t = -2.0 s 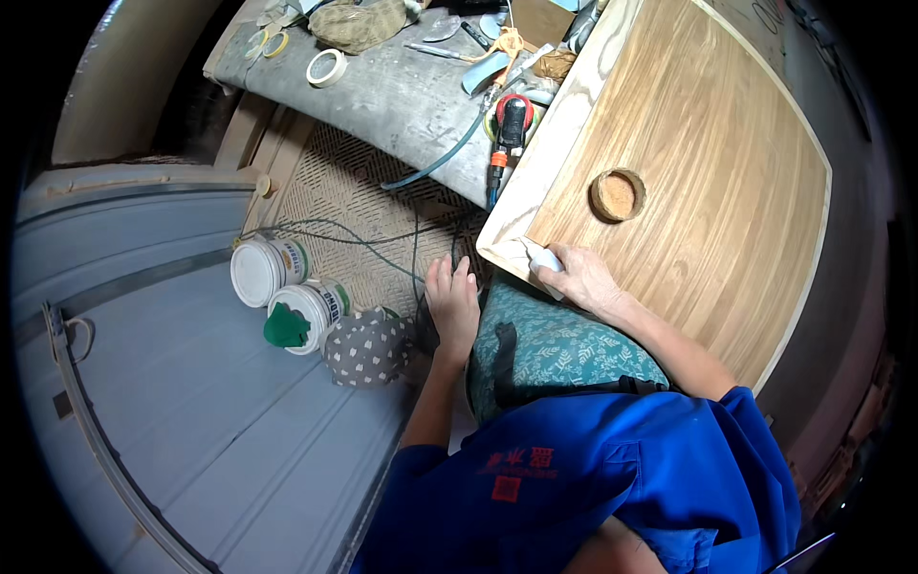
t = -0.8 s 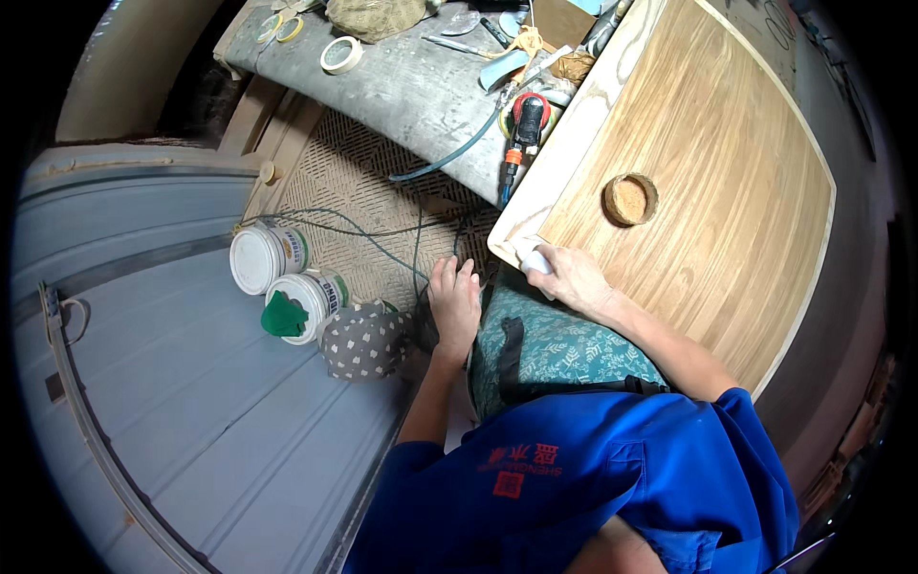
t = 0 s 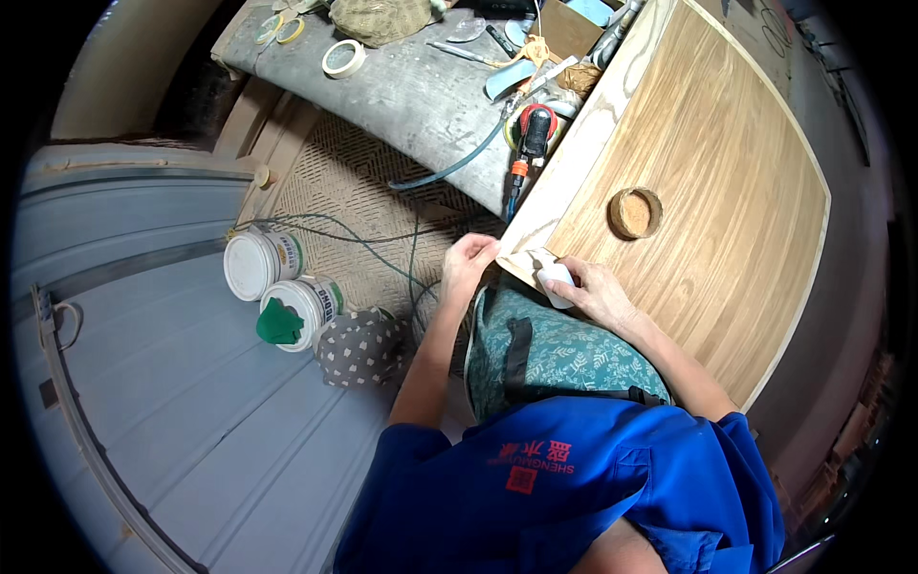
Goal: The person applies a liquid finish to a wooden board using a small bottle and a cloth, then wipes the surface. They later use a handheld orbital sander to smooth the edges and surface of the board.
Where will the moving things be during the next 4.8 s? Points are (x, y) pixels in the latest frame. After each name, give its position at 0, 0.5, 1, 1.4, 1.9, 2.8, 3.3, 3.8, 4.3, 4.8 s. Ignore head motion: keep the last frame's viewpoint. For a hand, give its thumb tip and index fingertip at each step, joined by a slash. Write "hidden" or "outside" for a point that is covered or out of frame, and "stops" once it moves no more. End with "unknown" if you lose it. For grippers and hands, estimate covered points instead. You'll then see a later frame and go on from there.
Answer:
small white glue bottle: (556, 283) (550, 285) (544, 289) (544, 265) (540, 278) (562, 254) (589, 232) (585, 243) (590, 239) (590, 226)
light blue creased sanding disc: (509, 79) (509, 79) (509, 79) (509, 79) (509, 79) (509, 79) (509, 79) (509, 79) (504, 158) (496, 249)
left hand: (498, 244)/(496, 241) (516, 233)/(510, 222) (501, 243)/(513, 225) (491, 251)/(501, 235) (480, 255)/(488, 240) (500, 241)/(507, 236) (539, 193)/(518, 195) (581, 116)/(561, 122) (543, 113)/(545, 106) (506, 274)/(522, 252)
right hand: (549, 283)/(559, 274) (545, 284)/(553, 277) (539, 287)/(549, 280) (535, 257)/(549, 260) (531, 270)/(540, 270) (557, 246)/(563, 243) (576, 230)/(586, 227) (572, 241)/(581, 237) (580, 234)/(588, 234) (583, 218)/(590, 217)

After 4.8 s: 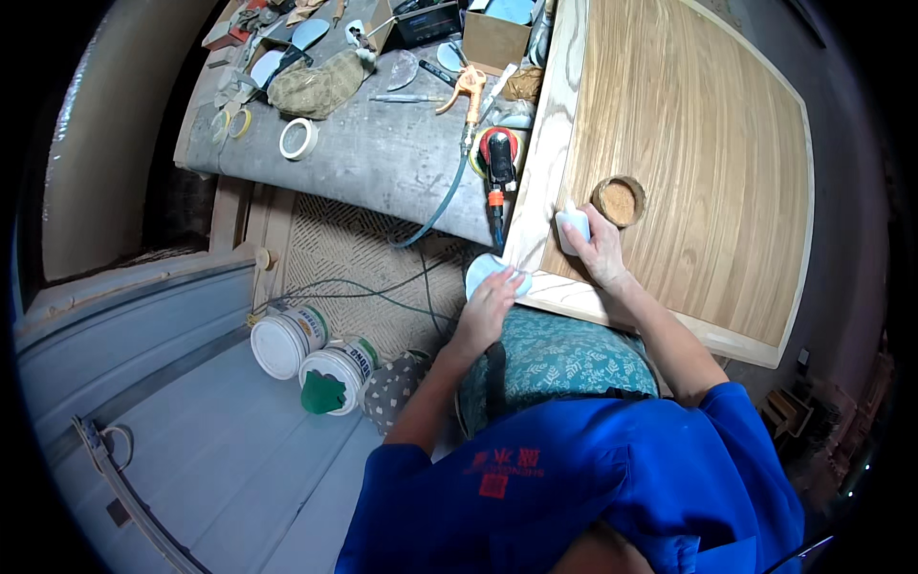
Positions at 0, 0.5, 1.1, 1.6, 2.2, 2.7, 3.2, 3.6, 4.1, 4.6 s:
small white glue bottle: (572, 230) (568, 218) (682, 313) (713, 322) (690, 344) (700, 346) (723, 371) (739, 346) (741, 260) (690, 249)
light blue creased sanding disc: (492, 277) (495, 247) (669, 313) (703, 323) (680, 333) (691, 333) (716, 358) (731, 331) (723, 246) (673, 245)
round brown cup of sawdust: (618, 202) (618, 202) (618, 202) (618, 202) (590, 192) (645, 230) (648, 221) (616, 246) stops
left hand: (508, 297)/(517, 273) (509, 265)/(513, 238) (505, 302)/(542, 281) (651, 302)/(670, 275) (584, 218)/(596, 178) (632, 253)/(640, 244) (646, 228)/(654, 216) (646, 225)/(638, 225) (677, 336)/(676, 332) (659, 353)/(671, 327)
right hand: (563, 225)/(571, 220) (560, 216)/(567, 206) (682, 307)/(678, 304) (715, 318)/(710, 314) (696, 345)/(686, 342) (705, 345)/(698, 339) (727, 367)/(724, 366) (746, 341)/(740, 340) (746, 253)/(738, 253) (693, 243)/(684, 241)

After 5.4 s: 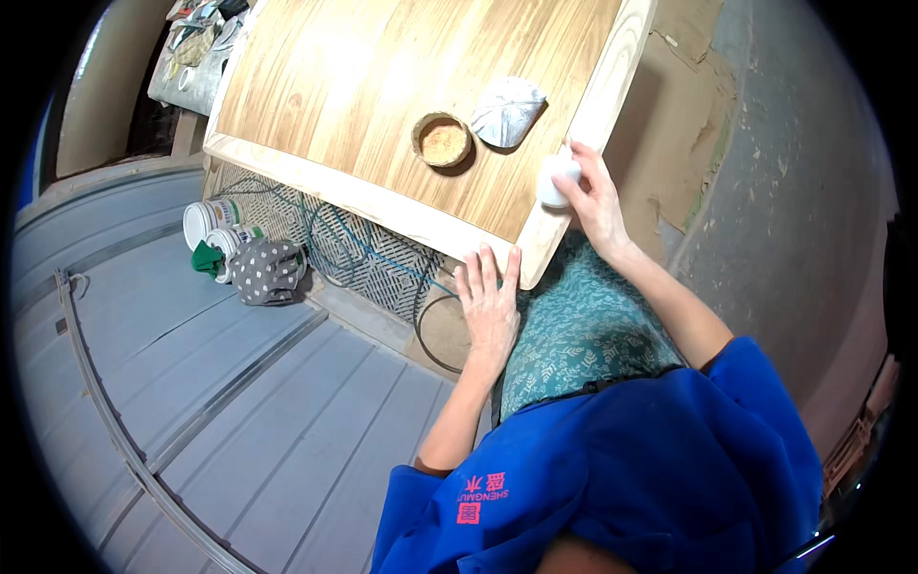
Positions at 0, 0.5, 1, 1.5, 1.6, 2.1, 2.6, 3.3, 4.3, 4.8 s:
small white glue bottle: (559, 179) (565, 262) (561, 268) (561, 270) (560, 269) (560, 267) (557, 283) (555, 276) (557, 282) (574, 263)
left hand: (499, 295)/(515, 249) (504, 291)/(519, 245) (498, 306)/(515, 260) (492, 292)/(509, 246) (496, 289)/(516, 243) (489, 294)/(505, 247) (476, 294)/(482, 249) (477, 294)/(483, 248) (479, 294)/(482, 250) (475, 284)/(471, 253)
right hand: (556, 178)/(558, 159) (565, 267)/(566, 255) (560, 276)/(561, 260) (558, 276)/(558, 262) (558, 277)/(558, 264) (556, 270)/(558, 256) (544, 284)/(559, 280) (544, 278)/(560, 275) (546, 286)/(559, 281) (567, 262)/(570, 255)

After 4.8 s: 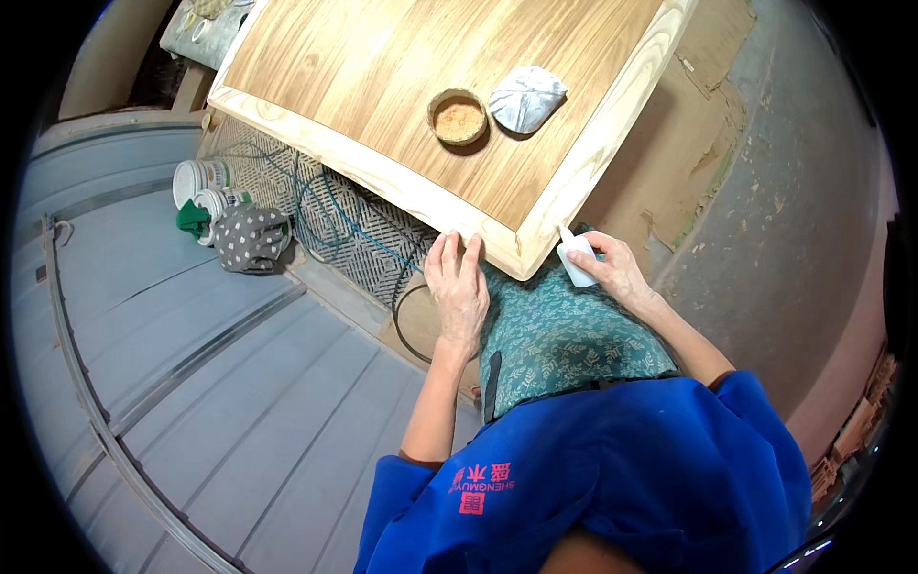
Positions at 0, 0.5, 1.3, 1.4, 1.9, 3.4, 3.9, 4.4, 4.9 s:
small white glue bottle: (577, 260) (585, 261) (622, 268) (623, 269) (613, 262) (612, 266) (608, 280) (638, 286) (641, 229)
light blue creased sanding disc: (526, 99) (526, 99) (549, 229) (531, 235) (518, 246) (499, 219) hidden hidden hidden
left hand: (472, 269)/(474, 235) (449, 240)/(448, 223) (540, 227)/(562, 213) (518, 240)/(540, 225) (505, 261)/(532, 254) (514, 245)/(541, 238) (533, 271)/(563, 265) (559, 311)/(592, 301) (548, 291)/(578, 267)
right hand: (571, 257)/(573, 251) (584, 263)/(586, 250) (623, 266)/(622, 257) (624, 267)/(622, 258) (615, 262)/(614, 253) (614, 266)/(615, 258) (609, 281)/(611, 271) (642, 287)/(641, 275) (645, 231)/(639, 216)

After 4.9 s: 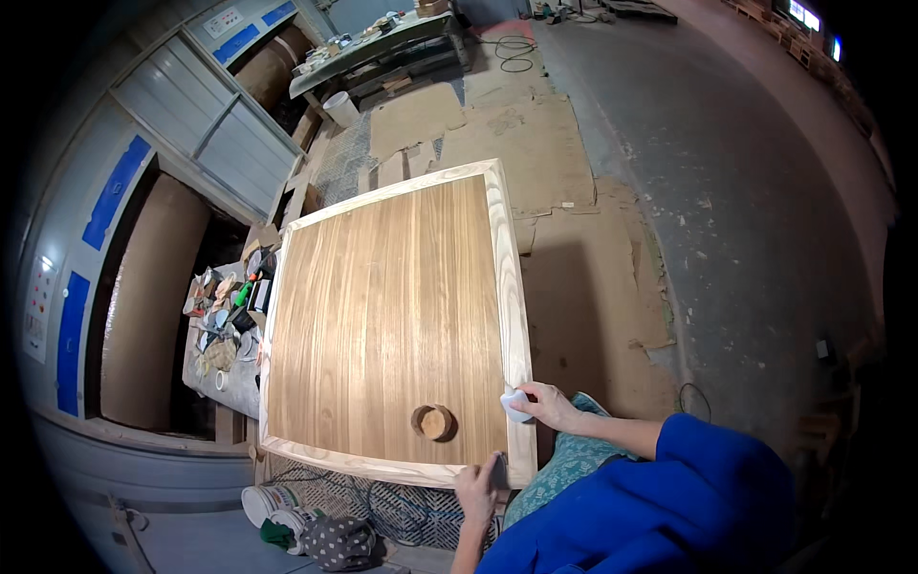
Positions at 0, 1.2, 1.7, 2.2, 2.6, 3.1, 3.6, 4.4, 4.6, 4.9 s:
small white glue bottle: (516, 405) (588, 255) (561, 198) (533, 184) (521, 175) (531, 178) (527, 181) (522, 175) (519, 154) (515, 161)
light blue creased sanding disc: hidden (472, 258) (470, 224) stops
round brown cup of sawdust: (433, 422) (447, 251) (449, 200) stops
left hand: (495, 480)/(497, 455) (456, 267)/(452, 266) (447, 236)/(439, 228) (445, 222)/(441, 222) (489, 188)/(485, 184) (500, 200)/(488, 185) (502, 202)/(495, 183) (511, 191)/(488, 180) (537, 200)/(512, 183) (542, 203)/(531, 190)
right hand: (513, 405)/(515, 396) (586, 253)/(586, 256) (559, 192)/(561, 200) (530, 178)/(532, 185) (518, 170)/(520, 177) (528, 174)/(530, 180) (523, 177)/(526, 183) (519, 170)/(519, 176) (516, 149)/(516, 157) (512, 156)/(512, 164)

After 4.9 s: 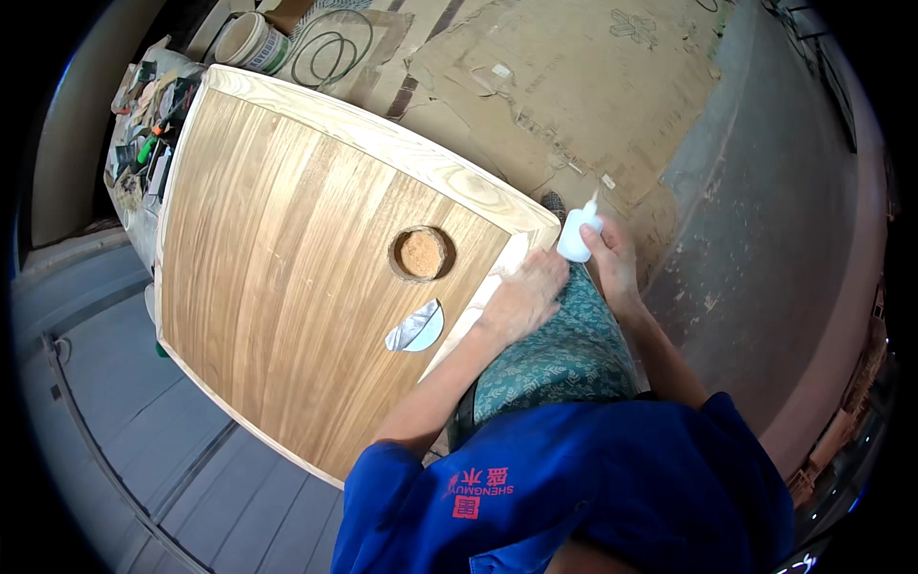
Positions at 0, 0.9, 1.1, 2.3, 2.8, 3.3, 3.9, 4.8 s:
small white glue bottle: (579, 232) (551, 266) (554, 268) (558, 272) (547, 277) (542, 278) (556, 276) (547, 275)
light blue creased sanding disc: (416, 327) (416, 327) (416, 327) (416, 327) (416, 327) (416, 327) (416, 327) (487, 302)
left hand: (550, 309)/(558, 277) (426, 249)/(422, 241) (421, 246)/(420, 241) (505, 280)/(514, 240) (484, 293)/(493, 258) (486, 289)/(490, 257) (487, 291)/(492, 259) (469, 334)/(479, 307)
right hand: (583, 227)/(574, 223) (545, 260)/(546, 263) (549, 260)/(550, 260) (556, 264)/(553, 265) (544, 269)/(546, 272) (533, 272)/(543, 275) (547, 266)/(558, 276) (539, 263)/(540, 270)

